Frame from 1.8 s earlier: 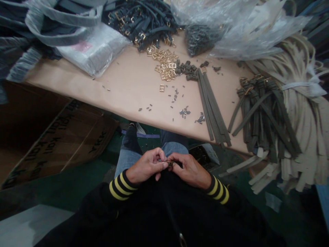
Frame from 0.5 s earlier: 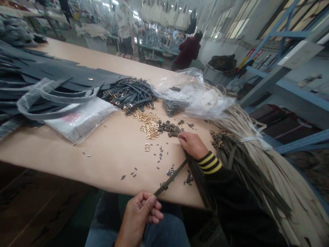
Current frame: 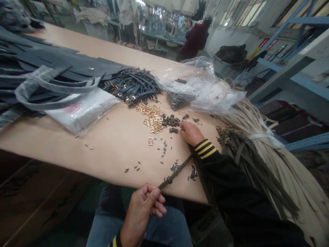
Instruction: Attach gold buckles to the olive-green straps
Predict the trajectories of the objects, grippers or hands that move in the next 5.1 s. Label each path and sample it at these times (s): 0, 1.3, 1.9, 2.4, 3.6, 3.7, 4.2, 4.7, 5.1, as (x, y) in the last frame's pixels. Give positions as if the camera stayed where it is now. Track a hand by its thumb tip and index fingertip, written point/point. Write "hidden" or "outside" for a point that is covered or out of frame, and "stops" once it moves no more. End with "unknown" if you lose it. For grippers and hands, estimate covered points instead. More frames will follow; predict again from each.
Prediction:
olive-green strap with gold buckle: (176, 172) (180, 176) (180, 171) (180, 171) (172, 215) (171, 215) (170, 223) stops
small olive keeper loop: (180, 128) (173, 212) (173, 212) (173, 214) (166, 217) (165, 218) (167, 227) (167, 224) (174, 217)
left hand: (162, 187)/(159, 196) (173, 217)/(169, 226) (171, 218)/(170, 217) (174, 221)/(173, 219) (159, 217)/(156, 227) (160, 218)/(157, 229) (162, 224)/(157, 233) (162, 222)/(158, 230) (167, 225)/(165, 232)
right hand: (184, 130)/(182, 128) (177, 215)/(176, 209) (176, 213)/(174, 211) (177, 218)/(176, 216) (167, 232)/(182, 229) (167, 230)/(182, 228) (174, 234)/(177, 239) (171, 232)/(178, 239) (173, 234)/outside

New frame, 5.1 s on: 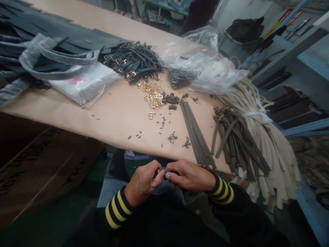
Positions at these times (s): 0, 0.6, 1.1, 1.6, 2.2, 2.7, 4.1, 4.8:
olive-green strap with gold buckle: (164, 170) (174, 164) (215, 139) (214, 135) (212, 131) stops
olive-green strap: hidden (200, 130) (200, 130) (194, 124) (170, 142) (159, 168) (157, 173) (158, 173)
small olive keeper loop: (167, 166) (175, 161) (210, 111) hidden hidden hidden hidden hidden
left hand: (162, 170)/(160, 176) (174, 159)/(168, 166) (169, 133)/(169, 130) (168, 134)/(170, 134) (160, 134)/(161, 140) (159, 158)/(155, 168) (155, 166)/(152, 176) (155, 171)/(158, 171)
right hand: (166, 175)/(173, 183) (182, 167)/(179, 171) (211, 115)/(208, 121) (190, 113)/(191, 113) (181, 146)/(182, 146) (161, 171)/(160, 170) (157, 176)/(159, 177) (159, 176)/(157, 176)

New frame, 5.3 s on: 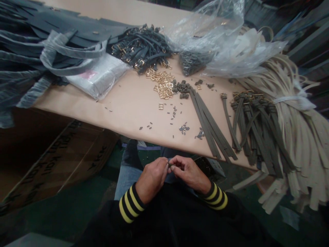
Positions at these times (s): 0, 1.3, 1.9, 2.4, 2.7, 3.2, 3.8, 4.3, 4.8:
olive-green strap: (170, 165) (167, 164) (174, 169) (179, 138) (187, 132) (191, 133) (188, 138) (185, 142) (182, 137)
small olive keeper loop: hidden hidden hidden hidden hidden (192, 94) (182, 124) (183, 140) (181, 136)
left hand: (166, 166)/(171, 167) (162, 157)/(164, 158) (166, 152)/(165, 156) (165, 108)/(167, 108) (188, 95)/(189, 97) (194, 92)/(192, 94) (182, 122)/(178, 123) (184, 135)/(183, 137) (182, 130)/(177, 134)
right hand: (172, 168)/(168, 169) (169, 166)/(171, 170) (168, 164)/(169, 169) (179, 136)/(179, 148) (187, 130)/(183, 141) (191, 129)/(183, 138) (188, 135)/(180, 143) (186, 142)/(180, 147) (182, 137)/(182, 142)

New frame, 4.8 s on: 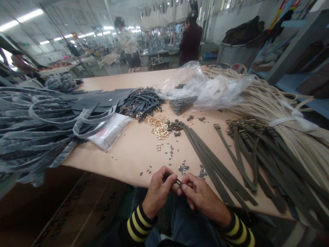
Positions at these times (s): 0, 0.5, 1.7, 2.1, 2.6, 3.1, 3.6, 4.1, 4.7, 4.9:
olive-green strap: (179, 183) (179, 171) (179, 184) (177, 187) (179, 191) (183, 202) (183, 206) (184, 208) (187, 228) (186, 231)
gold buckle: (158, 148) (159, 145) (170, 197) (167, 202) (172, 205) (178, 219) (177, 225) (177, 222) (178, 225) (181, 230)
small olive keeper loop: (178, 183) (180, 173) (180, 187) (178, 191) (181, 195) (186, 206) (185, 210) hidden hidden hidden
left hand: (177, 176)/(175, 181) (158, 150)/(161, 151) (170, 192)/(168, 199) (169, 194)/(167, 202) (176, 199)/(175, 207) (179, 219)/(179, 225) (178, 223)/(177, 228) (175, 219)/(176, 226) (176, 222)/(175, 230) (180, 230)/(181, 235)
right hand: (179, 184)/(182, 189) (181, 175)/(183, 178) (173, 192)/(175, 198) (170, 197)/(174, 205) (171, 200)/(178, 209) (177, 213)/(188, 228) (177, 215)/(186, 229) (186, 212)/(193, 223) (189, 227)/(196, 239) (185, 230)/(189, 235)

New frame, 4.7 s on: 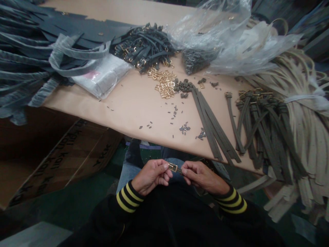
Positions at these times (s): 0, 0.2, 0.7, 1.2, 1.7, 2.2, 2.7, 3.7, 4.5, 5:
olive-green strap: (179, 170) (178, 172) (174, 166) (172, 167) (169, 164) (171, 165) (173, 168) (174, 177) (177, 172) (176, 174)
gold buckle: (173, 167) (175, 171) (179, 171) (177, 171) (175, 169) (175, 167) (175, 169) (173, 177) stops
left hand: (172, 165)/(169, 171) (175, 171)/(173, 174) (175, 168)/(174, 168) (172, 162)/(169, 165) (174, 165)/(170, 165) (172, 166)/(175, 166) (173, 170)/(178, 169) (175, 176)/(171, 177) (176, 174)/(170, 172) (176, 177)/(171, 170)
right hand: (181, 170)/(185, 178) (178, 171)/(180, 175) (177, 169)/(177, 172) (178, 172)/(177, 174) (175, 168)/(176, 167) (174, 166)/(178, 164) (175, 169)/(182, 179) (173, 177)/(174, 182) (176, 175)/(175, 176) (174, 179)/(174, 178)

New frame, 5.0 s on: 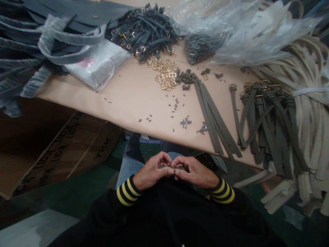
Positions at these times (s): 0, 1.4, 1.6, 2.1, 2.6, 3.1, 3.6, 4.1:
olive-green strap: (176, 167) (174, 167) (170, 165) (170, 137) (174, 121) (165, 123) (177, 120) (179, 119)
gold buckle: (173, 169) (165, 166) (159, 163) hidden hidden hidden hidden (159, 142)
small olive keeper loop: hidden hidden hidden hidden (184, 86) (165, 120) (165, 139) (162, 140)
left hand: (176, 171)/(171, 164) (175, 168)/(167, 163) (171, 164)/(167, 167) (159, 137)/(158, 145) (152, 128)/(152, 137) (153, 129)/(152, 136) (160, 138)/(157, 143) (157, 134)/(159, 142)
right hand: (173, 173)/(173, 172) (172, 169)/(176, 170) (173, 167)/(172, 170) (169, 128)/(166, 126) (186, 87)/(183, 90) (170, 121)/(163, 124) (168, 138)/(163, 139) (165, 141)/(162, 140)

